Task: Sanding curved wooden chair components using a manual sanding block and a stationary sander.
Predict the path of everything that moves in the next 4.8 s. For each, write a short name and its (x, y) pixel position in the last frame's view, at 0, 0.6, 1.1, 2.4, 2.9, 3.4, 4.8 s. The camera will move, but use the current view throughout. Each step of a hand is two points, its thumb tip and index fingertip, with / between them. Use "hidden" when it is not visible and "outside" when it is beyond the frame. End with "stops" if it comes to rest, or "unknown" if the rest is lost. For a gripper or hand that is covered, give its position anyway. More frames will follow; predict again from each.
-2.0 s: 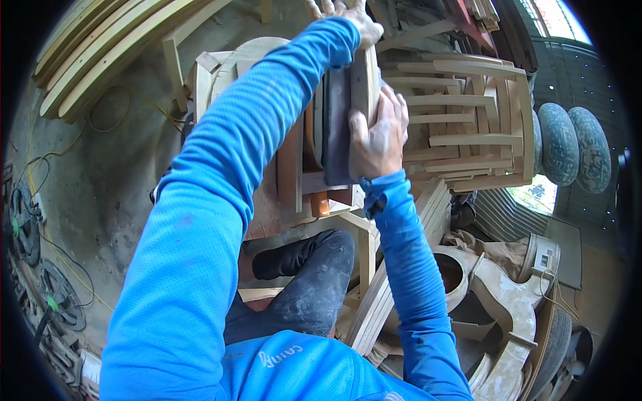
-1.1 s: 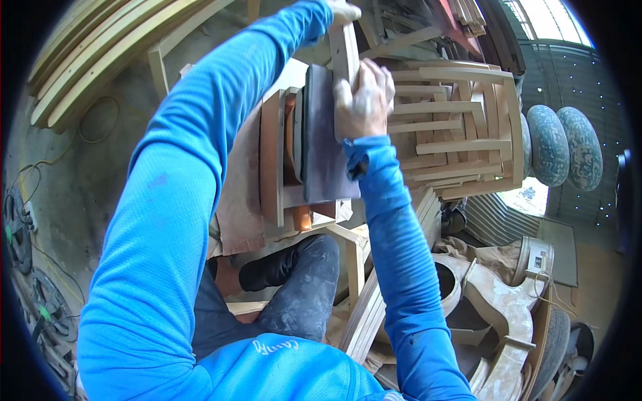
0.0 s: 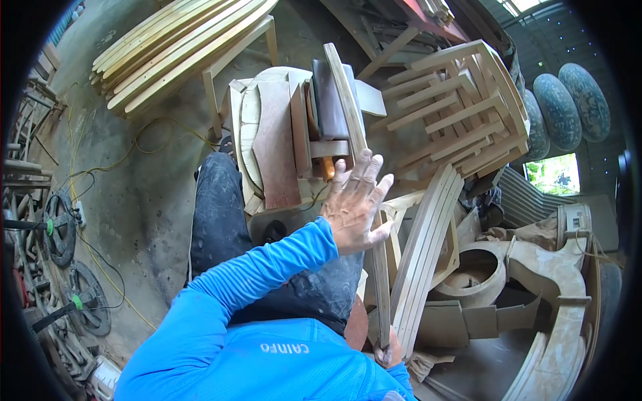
curved wooden slat: (369, 195) (344, 67) (355, 127) (370, 160) (401, 195) (376, 138) (352, 169)
left hand: (388, 222)/(386, 172) (335, 47)/(320, 22) (360, 88)/(350, 61) (362, 95)/(366, 83) (416, 224)/(419, 206) (363, 82)/(363, 72) (340, 163)/(339, 160)
right hand: (378, 342)/(387, 323) (380, 141)/(383, 111) (378, 209)/(385, 174) (363, 284)/(368, 278) (360, 355)/(362, 345) (369, 245)/(377, 237) (370, 267)/(386, 237)

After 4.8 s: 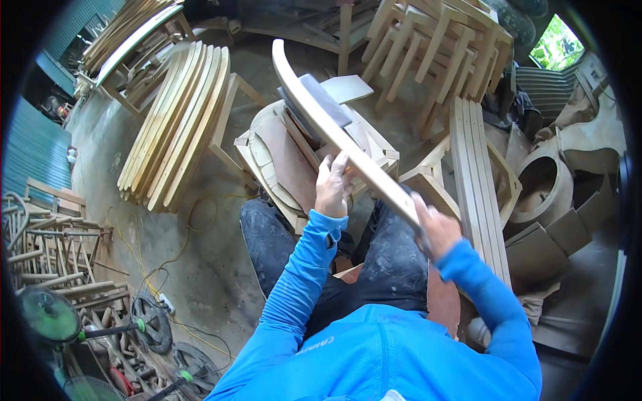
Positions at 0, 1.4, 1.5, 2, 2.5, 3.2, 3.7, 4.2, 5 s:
curved wooden slat: (353, 155) (257, 172) (259, 172) (271, 176) (410, 205) (395, 187) (376, 142) (354, 126) (353, 108)
left hand: (339, 155)/(342, 154) (269, 165)/(278, 174) (269, 166)/(273, 173) (287, 137)/(279, 134) (416, 214)/(421, 210) (374, 132)/(348, 108) (352, 106)/(334, 87) (301, 75)/(286, 68) (294, 77)/(296, 72)
right hand: (419, 231)/(416, 196) (422, 267)/(424, 244) (418, 268)/(419, 240) (453, 275)/(464, 259) (459, 296)/(470, 264) (444, 285)/(450, 269) (435, 260)/(444, 252) (424, 224)/(428, 207) (418, 197)/(426, 187)

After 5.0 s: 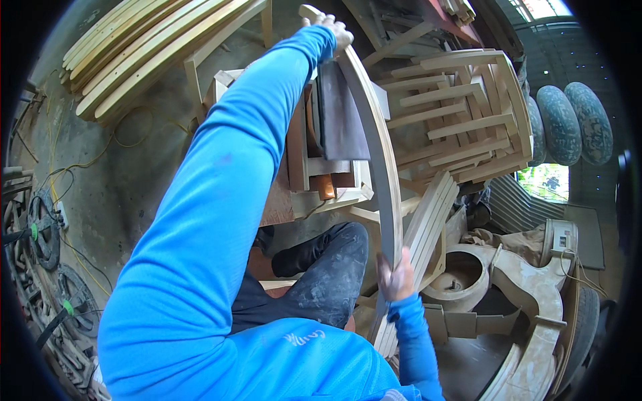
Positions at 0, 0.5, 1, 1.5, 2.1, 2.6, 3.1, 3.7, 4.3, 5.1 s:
curved wooden slat: (377, 135) (364, 91) (383, 217) (392, 170) (353, 90) (296, 246) (383, 242) (388, 218) (393, 216) (367, 142)
left hand: (337, 49)/(341, 44) (357, 37)/(346, 20) (398, 275)/(398, 235) (402, 156)/(391, 135) (373, 182)/(384, 135) (380, 251)/(382, 232) (405, 272)/(416, 238) (423, 238)/(413, 227) (427, 242)/(406, 236) (384, 73)/(371, 50)
right hand: (380, 258)/(391, 252) (360, 135)/(376, 137) (360, 331)/(374, 325) (392, 285)/(404, 277) (371, 166)/(380, 145) (360, 349)/(367, 339) (360, 354)/(365, 346) (366, 362)/(362, 353) (364, 361)/(357, 356) (359, 227)/(357, 231)

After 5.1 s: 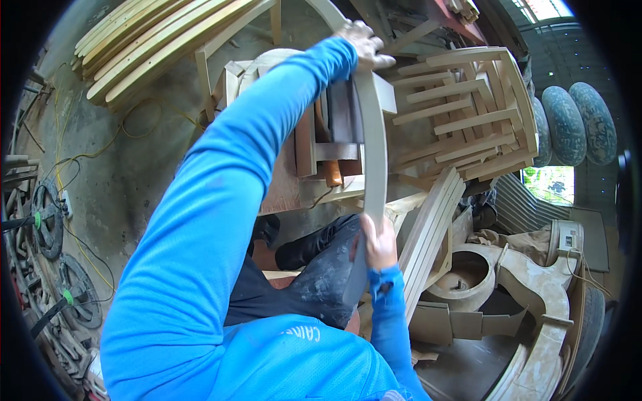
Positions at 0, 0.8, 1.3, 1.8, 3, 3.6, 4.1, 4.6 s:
curved wooden slat: (374, 130) (406, 216) (390, 154) (358, 107) (437, 270) (441, 252) (433, 243) (416, 291)
left hand: (390, 65)/(378, 45) (430, 248)/(419, 222) (397, 129)/(388, 114) (354, 51)/(344, 36) (406, 220)/(430, 199) (420, 193)/(413, 163) (429, 179)/(412, 169) (408, 211)/(403, 198)
right hand: (366, 214)/(363, 219) (366, 347)/(375, 343) (393, 280)/(409, 275) (376, 210)/(389, 189) (495, 399)/(493, 388) outside outside outside

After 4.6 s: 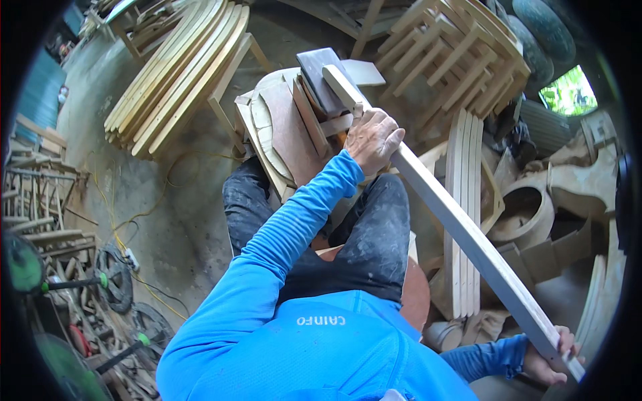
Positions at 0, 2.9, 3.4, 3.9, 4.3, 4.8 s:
curved wooden slat: (436, 200) (389, 142) (394, 152) (410, 195) (381, 160) (349, 104)
left hand: (402, 139)/(398, 134) (353, 84)/(338, 62) (357, 83)/(339, 61) (391, 138)/(371, 102) (359, 98)/(344, 69) (335, 55)/(325, 30)
right hand: (560, 377)/(578, 351) (523, 331)/(519, 310) (491, 327)/(501, 305) unknown

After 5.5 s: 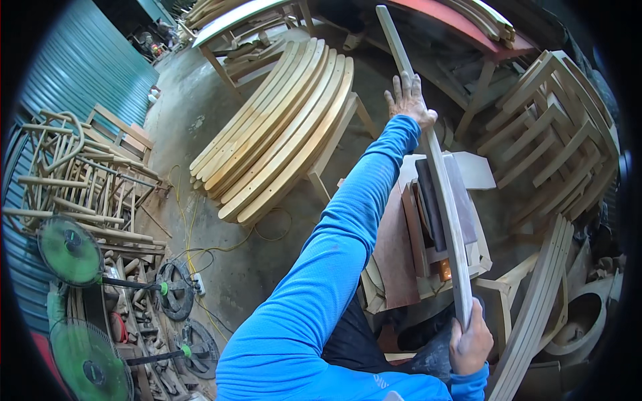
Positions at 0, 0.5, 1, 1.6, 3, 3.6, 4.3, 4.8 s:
curved wooden slat: (437, 170) (458, 236) (472, 334) (474, 316) (425, 146) (427, 122) (431, 122) (445, 218)
left hand: (432, 114)/(414, 75) (455, 195)/(435, 149) (481, 307)/(470, 262) (477, 267)/(467, 221) (415, 89)/(393, 59) (418, 85)/(393, 64) (427, 88)/(403, 77) (450, 197)/(430, 156)
right hand: (459, 323)/(476, 300) (467, 387)/(482, 365) outside outside (456, 261)/(468, 237) (444, 198)/(455, 174) (451, 201)/(461, 179) (459, 332)/(473, 308)

